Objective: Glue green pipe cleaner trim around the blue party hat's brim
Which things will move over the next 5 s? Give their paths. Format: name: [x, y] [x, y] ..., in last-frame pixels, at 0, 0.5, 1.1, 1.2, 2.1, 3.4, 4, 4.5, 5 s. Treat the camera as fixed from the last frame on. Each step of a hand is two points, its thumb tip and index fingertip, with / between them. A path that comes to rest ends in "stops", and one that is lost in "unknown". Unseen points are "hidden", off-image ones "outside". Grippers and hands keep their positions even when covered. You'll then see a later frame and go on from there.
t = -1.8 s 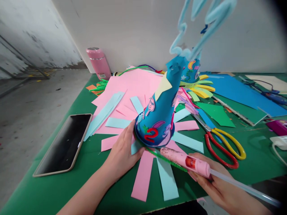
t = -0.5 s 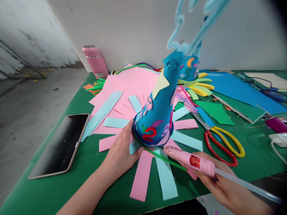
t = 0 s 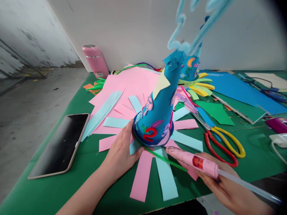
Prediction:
pink hot glue gun: [195, 161] [198, 161] [199, 160] [199, 160] [207, 147] [248, 94] [232, 116] stops
green pipe cleaner: [161, 158] [161, 158] [161, 158] [161, 158] [161, 158] [161, 158] [161, 158] [161, 157] [158, 148]
right hand: [201, 176]/[190, 161] [204, 174]/[195, 159] [206, 174]/[197, 161] [205, 175]/[197, 160] [208, 165]/[202, 155] [253, 102]/[254, 99] [208, 150]/[206, 146] [182, 165]/[183, 168] [180, 145]/[180, 148]

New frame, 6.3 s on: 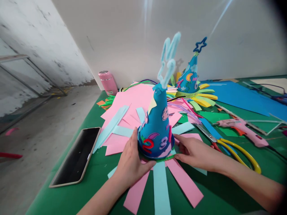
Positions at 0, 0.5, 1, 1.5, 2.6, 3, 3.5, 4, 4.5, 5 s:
blue party hat with pink and light blue fringe: [157, 131] [156, 134] [157, 133] [157, 135] [157, 137] [156, 135] [156, 133] [156, 132] stops
green pipe cleaner: [161, 159] [157, 166] [153, 167] [153, 168] [153, 165] [153, 165] [153, 164] stops
left hand: [150, 159]/[135, 128] [145, 166]/[132, 130] [135, 159]/[128, 130] [132, 164]/[132, 146] [144, 183]/[137, 160] [145, 182]/[140, 163] [151, 182]/[141, 163] [156, 186]/[146, 164] [156, 186]/[150, 164] [147, 164]/[133, 133]
right hand: [176, 156]/[170, 139] [170, 163]/[169, 149] [170, 163]/[169, 149] [168, 163]/[169, 148] [169, 162]/[168, 147] [169, 161]/[168, 145] [170, 161]/[168, 144] [170, 162]/[168, 145] [170, 161]/[169, 148] [170, 161]/[168, 145]

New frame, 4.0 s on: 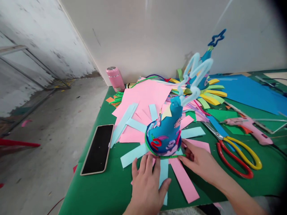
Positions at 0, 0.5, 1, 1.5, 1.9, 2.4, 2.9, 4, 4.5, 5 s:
pink hot glue gun: [248, 125] [248, 125] [248, 125] [248, 125] [248, 125] [248, 125] [248, 125] [245, 125] [245, 132] [245, 142]
green pipe cleaner: [165, 158] [166, 158] [165, 157] [168, 157] [172, 156] [173, 155] [173, 157] [173, 158] [173, 160] [171, 161]
left hand: [169, 176]/[159, 158] [170, 176]/[162, 158] [160, 157]/[148, 132] [164, 156]/[147, 129] [166, 153]/[149, 129] [166, 153]/[149, 128] [165, 153]/[147, 127] [167, 153]/[148, 126] [166, 157]/[148, 128] [166, 158]/[149, 128]
right hand: [180, 156]/[178, 141] [181, 156]/[178, 144] [181, 155]/[178, 141] [181, 155]/[178, 142] [180, 154]/[178, 139] [180, 155]/[177, 139] [179, 158]/[177, 141] [253, 135]/[260, 131] unknown

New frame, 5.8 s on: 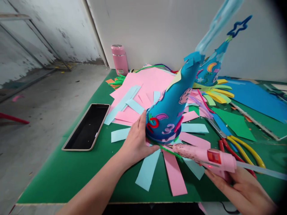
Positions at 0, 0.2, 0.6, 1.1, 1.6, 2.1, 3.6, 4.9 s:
pink hot glue gun: [209, 158] [198, 159] [192, 159] [190, 159] [191, 159] [192, 158] [196, 158] [232, 156]
left hand: [157, 146]/[146, 110] [158, 146]/[147, 110] [158, 146]/[146, 110] [158, 146]/[147, 110] [157, 146]/[146, 110] [158, 146]/[147, 110] [157, 145]/[147, 111] [249, 210]/[223, 176]
right hand: [209, 175]/[204, 157] [205, 176]/[196, 159] [200, 175]/[191, 157] [196, 174]/[190, 156] [196, 173]/[189, 156] [196, 172]/[190, 156] [198, 169]/[190, 159] [232, 179]/[220, 163]

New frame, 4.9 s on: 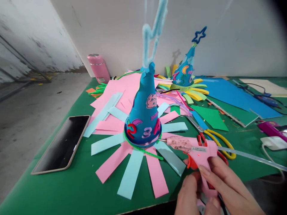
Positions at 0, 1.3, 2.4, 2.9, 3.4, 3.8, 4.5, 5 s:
pink hot glue gun: [196, 152] [196, 152] [193, 155] [193, 150] [184, 157] [169, 163] [162, 164] [161, 163]
left hand: [217, 198]/[201, 170] [207, 175]/[206, 174] [206, 178]/[207, 178] [212, 201]/[200, 169] [122, 180]/[118, 196] [133, 145]/[116, 113] [133, 150]/[122, 118] [133, 149]/[123, 118]
right hand: [204, 172]/[194, 159] [250, 158]/[246, 162] [235, 162]/[224, 150] [192, 170]/[193, 179] [185, 175]/[186, 183] [174, 178]/[165, 170] [166, 176]/[160, 165] [168, 174]/[161, 166]

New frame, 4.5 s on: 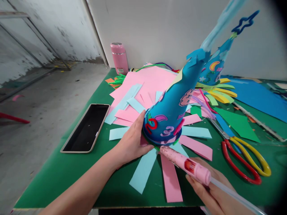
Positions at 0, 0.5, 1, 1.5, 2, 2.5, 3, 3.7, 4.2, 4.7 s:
pink hot glue gun: [187, 165] [185, 164] [188, 165] [189, 165] [194, 167] [198, 167] [203, 167] [211, 164] [215, 159] [208, 162]
green pipe cleaner: [157, 149] [156, 148] [158, 148] [158, 148] [159, 149] [160, 150] [162, 151] stops
right hand: [192, 179]/[184, 166] [194, 177]/[185, 167] [196, 180]/[188, 170] [197, 180]/[188, 170] [202, 181]/[192, 177] [204, 182]/[197, 175] [210, 184]/[200, 180] [210, 180]/[201, 167] [216, 176]/[221, 192] [206, 178]/[197, 161]

